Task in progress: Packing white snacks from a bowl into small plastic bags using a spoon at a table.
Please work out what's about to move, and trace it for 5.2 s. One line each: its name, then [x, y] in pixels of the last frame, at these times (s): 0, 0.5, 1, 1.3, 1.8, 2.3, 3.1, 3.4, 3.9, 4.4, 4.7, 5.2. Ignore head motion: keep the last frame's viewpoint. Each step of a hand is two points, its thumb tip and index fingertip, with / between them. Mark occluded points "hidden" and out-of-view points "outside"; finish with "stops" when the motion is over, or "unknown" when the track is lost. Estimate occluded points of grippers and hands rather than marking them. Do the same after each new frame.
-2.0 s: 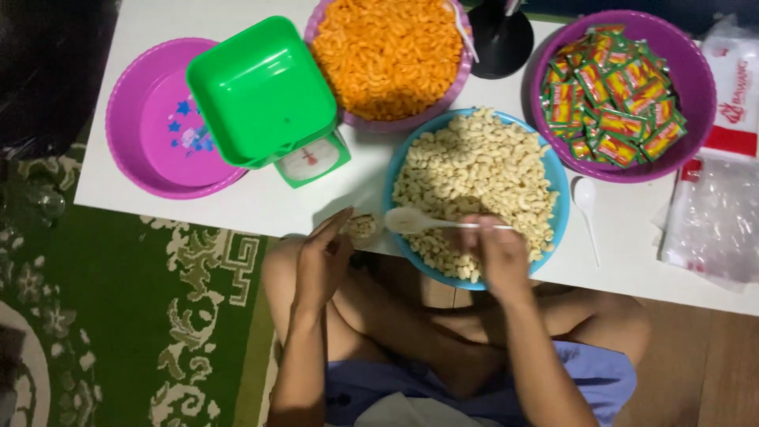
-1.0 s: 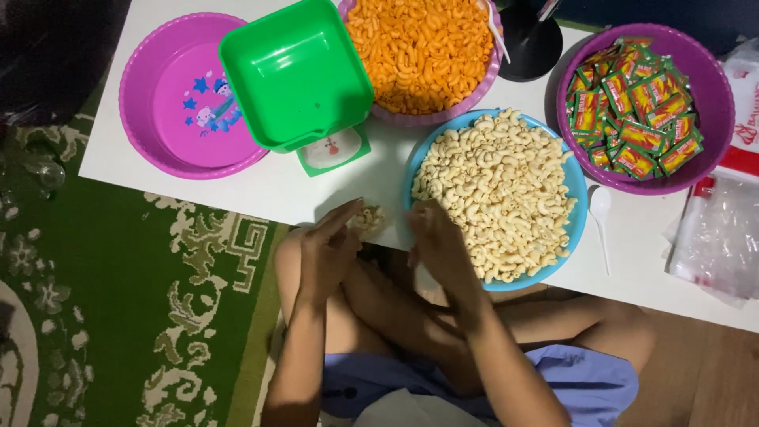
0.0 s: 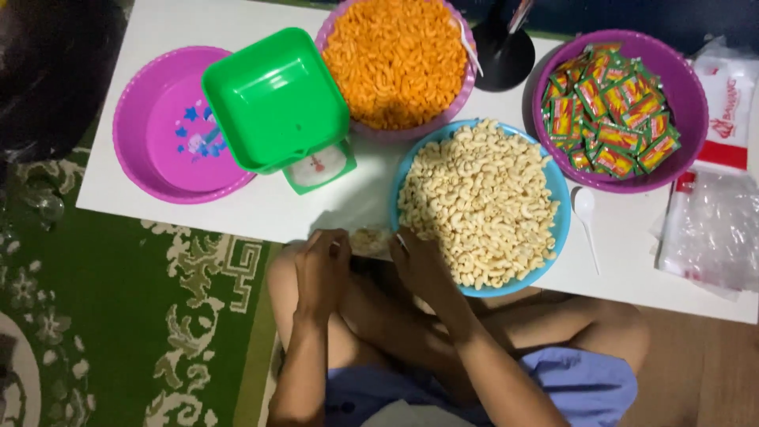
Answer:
white plastic spoon: [402, 244] [445, 284] [592, 204] [582, 208] [581, 207] [575, 206] [535, 212] [431, 227] [391, 238] [566, 222] [563, 214] [556, 212]
right hand: [388, 241]/[394, 240] [471, 269]/[445, 270] [618, 220]/[597, 219] [616, 219]/[592, 222] [627, 221]/[598, 214] [623, 219]/[597, 211] [596, 225]/[568, 217] [484, 222]/[460, 226] [430, 272]/[414, 259] [602, 244]/[581, 232] [599, 235]/[576, 222] [597, 228]/[573, 218]

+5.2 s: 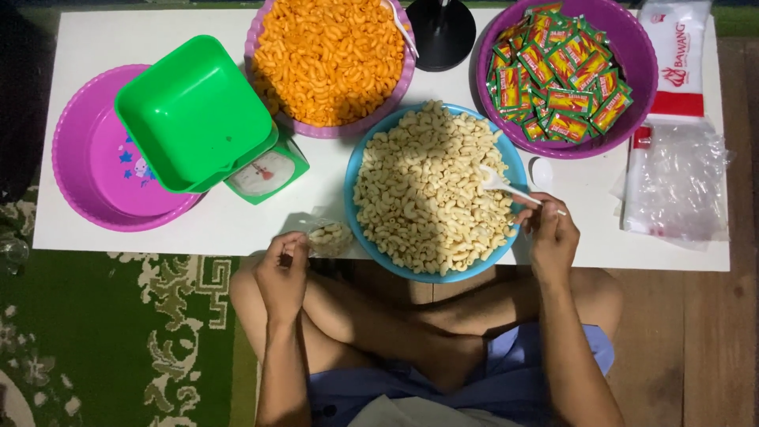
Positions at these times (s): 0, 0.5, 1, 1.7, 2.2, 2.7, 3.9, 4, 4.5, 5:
white plastic spoon: [515, 191] [527, 195] [523, 190] [507, 193] [338, 238] [533, 216] [520, 220] [490, 222] [338, 234] [347, 232]
right hand: [556, 202]/[532, 195] [577, 208]/[554, 200] [569, 204]/[549, 195] [562, 206]/[541, 197] [379, 248]/[358, 237] [593, 236]/[565, 228] [576, 237]/[551, 226] [544, 229]/[516, 226] [381, 248]/[361, 243] [407, 250]/[384, 257]

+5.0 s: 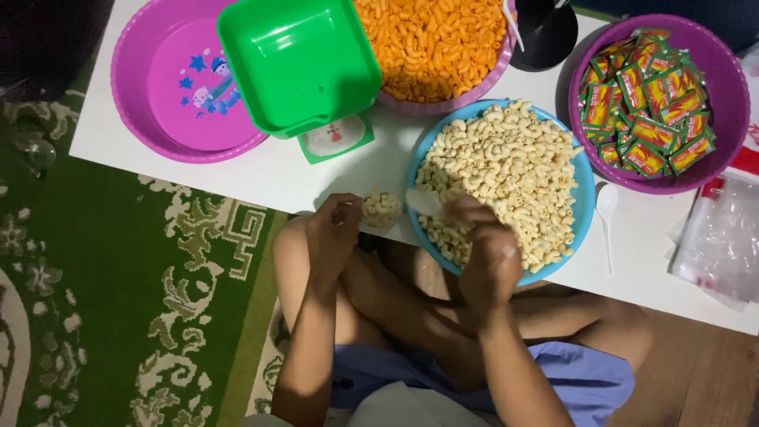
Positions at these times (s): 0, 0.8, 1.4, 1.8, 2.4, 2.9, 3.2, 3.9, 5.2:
white plastic spoon: [436, 209] [415, 212] [426, 224] [421, 216] hidden hidden hidden [463, 244] [404, 238]
small clear plastic bag of white snacks: [381, 209] [381, 212] [384, 218] [387, 221] [391, 231] [394, 236] [410, 229] [404, 222] [381, 212]
left hand: [354, 206]/[359, 202] [359, 204]/[360, 202] [358, 207]/[359, 206] [369, 217]/[364, 206] [367, 219]/[369, 212] [372, 223]/[370, 211] [395, 263]/[378, 191] [398, 237]/[390, 201] [379, 222]/[369, 200]
right hand: [505, 240]/[466, 242] [405, 208]/[415, 228] [418, 207]/[417, 232] [408, 210]/[408, 219] [385, 272]/[397, 200] [388, 252]/[403, 213] [406, 244]/[415, 210] [436, 221]/[434, 216] [392, 241]/[391, 227]

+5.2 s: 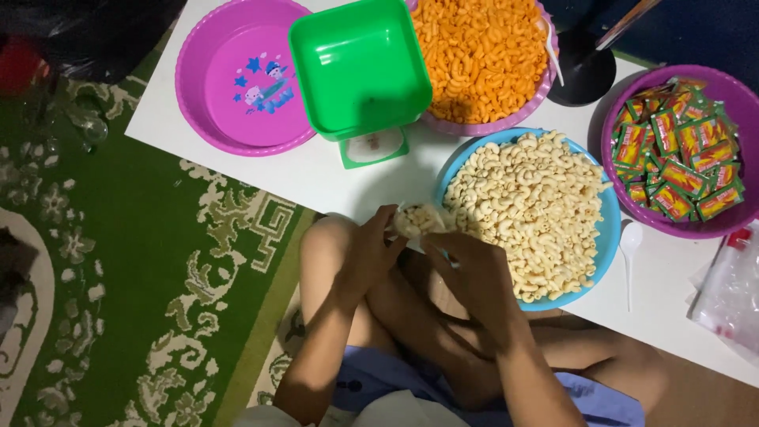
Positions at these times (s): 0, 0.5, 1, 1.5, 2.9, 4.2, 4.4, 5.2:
white plastic spoon: [436, 247] [427, 248] [436, 259] [438, 239] [636, 241] [626, 238] [622, 241] [429, 215]
small clear plastic bag of white snacks: [416, 221] [416, 219] [417, 218] [426, 214] [430, 210] [425, 201] [424, 202] [416, 209]
left hand: [412, 230]/[404, 208] [401, 230]/[395, 203] [409, 217]/[390, 197] [401, 201]/[407, 201] [407, 219]/[413, 194] [406, 215]/[415, 187] [405, 217]/[414, 185] [405, 224]/[412, 183]
right hand: [425, 248]/[425, 235] [411, 254]/[415, 240] [425, 244]/[422, 236] [430, 242]/[438, 216] [675, 256]/[647, 245] [671, 263]/[648, 250] [678, 265]/[646, 251] [450, 249]/[437, 228]

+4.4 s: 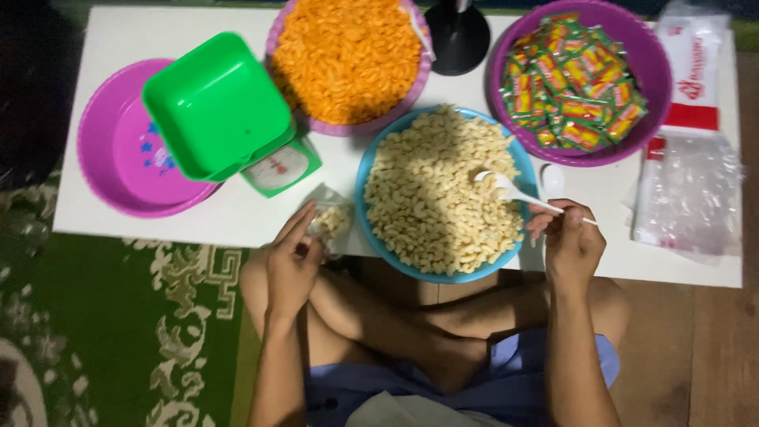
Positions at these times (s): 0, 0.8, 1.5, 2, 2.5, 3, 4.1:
white plastic spoon: [529, 199] [340, 230] [370, 222] [553, 222] [540, 216] [546, 213] [545, 200]
right hand: [580, 208]/[553, 202] [370, 256]/[350, 240] [386, 242]/[378, 239] [587, 234]/[576, 230] [573, 223]/[548, 218] [593, 228]/[570, 220] [577, 221]/[564, 211]

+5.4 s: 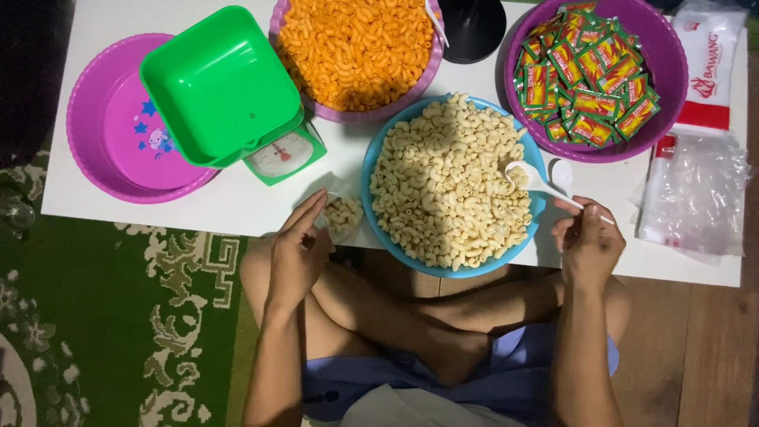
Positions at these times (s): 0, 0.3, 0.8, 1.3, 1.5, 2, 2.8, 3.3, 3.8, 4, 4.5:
white plastic spoon: [551, 192] [480, 205] [397, 215] [551, 205] [548, 205] [547, 201] [546, 209] [371, 221] [560, 193] [552, 191] [545, 193]
right hand: [597, 206]/[580, 200] [535, 210]/[517, 208] [450, 245]/[428, 234] [577, 224]/[559, 212] [577, 224]/[559, 214] [581, 218]/[564, 210] [592, 226]/[574, 220] [406, 243]/[404, 244] [595, 216]/[577, 203] [582, 207]/[565, 198] [583, 207]/[564, 197]

